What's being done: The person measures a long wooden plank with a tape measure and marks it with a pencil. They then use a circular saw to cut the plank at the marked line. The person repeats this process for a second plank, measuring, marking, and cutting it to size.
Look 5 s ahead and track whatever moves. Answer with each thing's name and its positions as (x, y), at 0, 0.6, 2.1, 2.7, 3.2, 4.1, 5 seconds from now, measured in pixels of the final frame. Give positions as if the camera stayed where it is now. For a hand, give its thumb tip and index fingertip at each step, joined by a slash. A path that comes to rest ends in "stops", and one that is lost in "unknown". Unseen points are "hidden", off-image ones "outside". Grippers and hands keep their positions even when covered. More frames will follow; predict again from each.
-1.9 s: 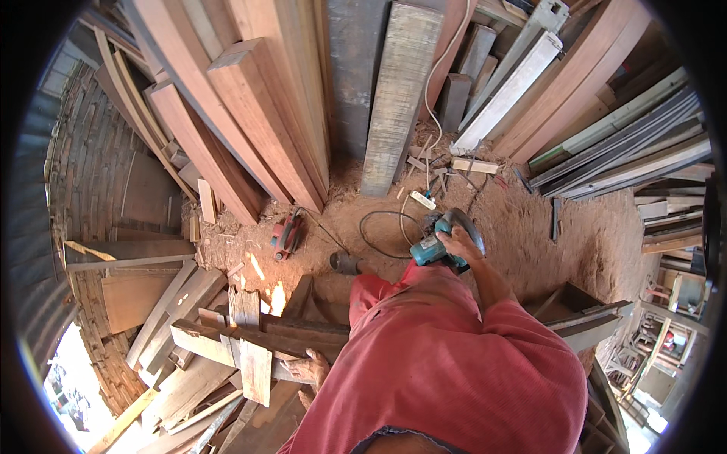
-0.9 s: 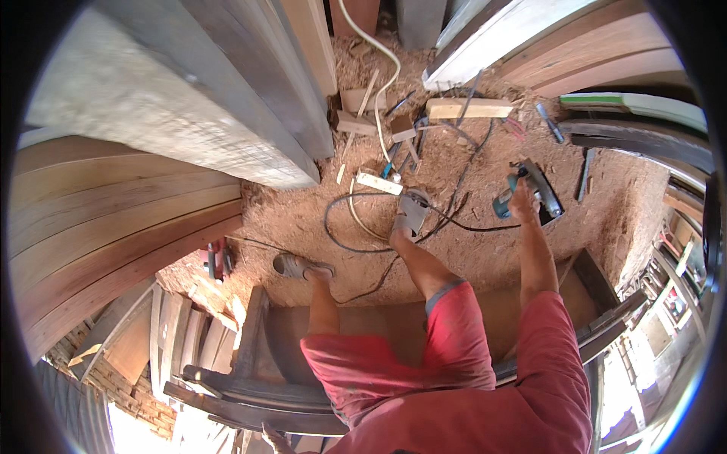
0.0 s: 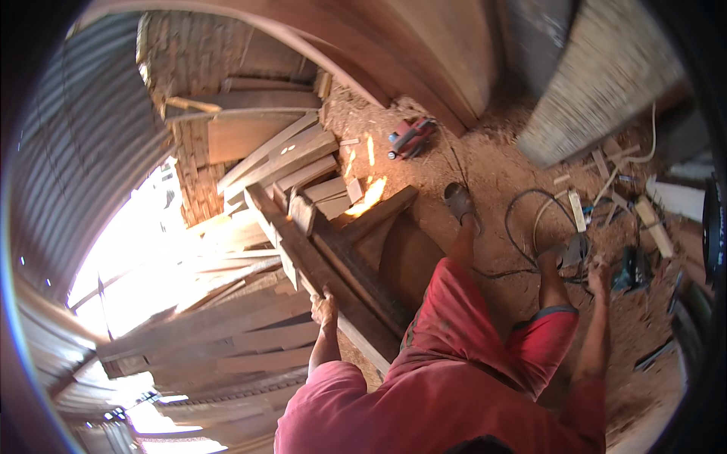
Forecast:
L-shaped wooden saw guide: (290, 267) (292, 250) (440, 257) (340, 176) (483, 245) (538, 220) (387, 163)
left hand: (326, 290)/(318, 300) (362, 292)/(354, 289) (296, 212)/(282, 200) (342, 248)/(312, 247) (336, 245)/(313, 239) (425, 243)/(429, 229) (399, 192)/(402, 189)
right hand: (592, 263)/(594, 260) (447, 210)/(450, 191) (456, 266)/(483, 252) (351, 198)/(361, 175) (474, 238)/(498, 232) (560, 212)/(579, 209) (525, 165)/(556, 165)

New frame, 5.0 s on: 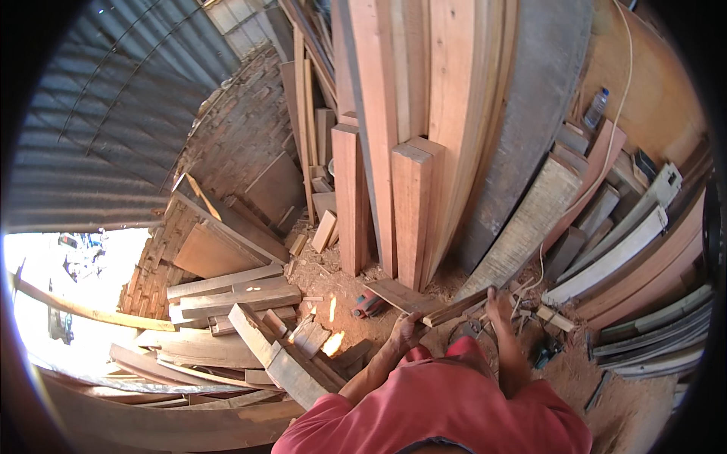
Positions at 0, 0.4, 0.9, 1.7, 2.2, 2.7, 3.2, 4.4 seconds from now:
L-shaped wooden saw guide: (407, 299) (380, 287) (367, 154) (369, 143) (376, 139) (377, 139) (355, 138) (355, 138)
left hand: (414, 315)/(416, 313) (402, 295)/(406, 294) (404, 338)/(399, 332) (402, 344)/(395, 335) (405, 346)/(398, 337) (405, 348)/(398, 340) (357, 375)/(337, 374) (342, 373)/(312, 377)
right hand: (479, 291)/(491, 289) (431, 303)/(435, 283) (431, 157)/(431, 144) (425, 143)/(442, 137) (437, 149)/(447, 140) (442, 147)/(462, 130) (390, 250)/(391, 240) (257, 330)/(263, 327)

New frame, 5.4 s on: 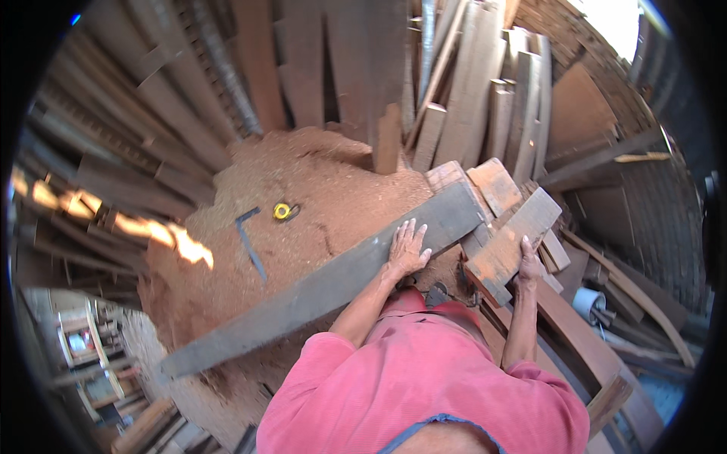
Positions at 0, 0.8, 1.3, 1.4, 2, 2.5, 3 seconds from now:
short thick plank offcut: (512, 244) (386, 285) (273, 326) (258, 328) (242, 337) (203, 379) (188, 429)
left hand: (429, 258)/(423, 227) (372, 308)/(353, 298) (355, 369)/(361, 370) (343, 370)/(349, 370) (352, 378)/(361, 376) (271, 374)/(276, 373) (209, 420)/(212, 415)
right hand: (525, 240)/(517, 236) (403, 269)/(406, 238) (293, 313)/(281, 281) (276, 315)/(262, 285) (255, 323)/(237, 307) (218, 365)/(205, 352) (199, 418)/(200, 412)

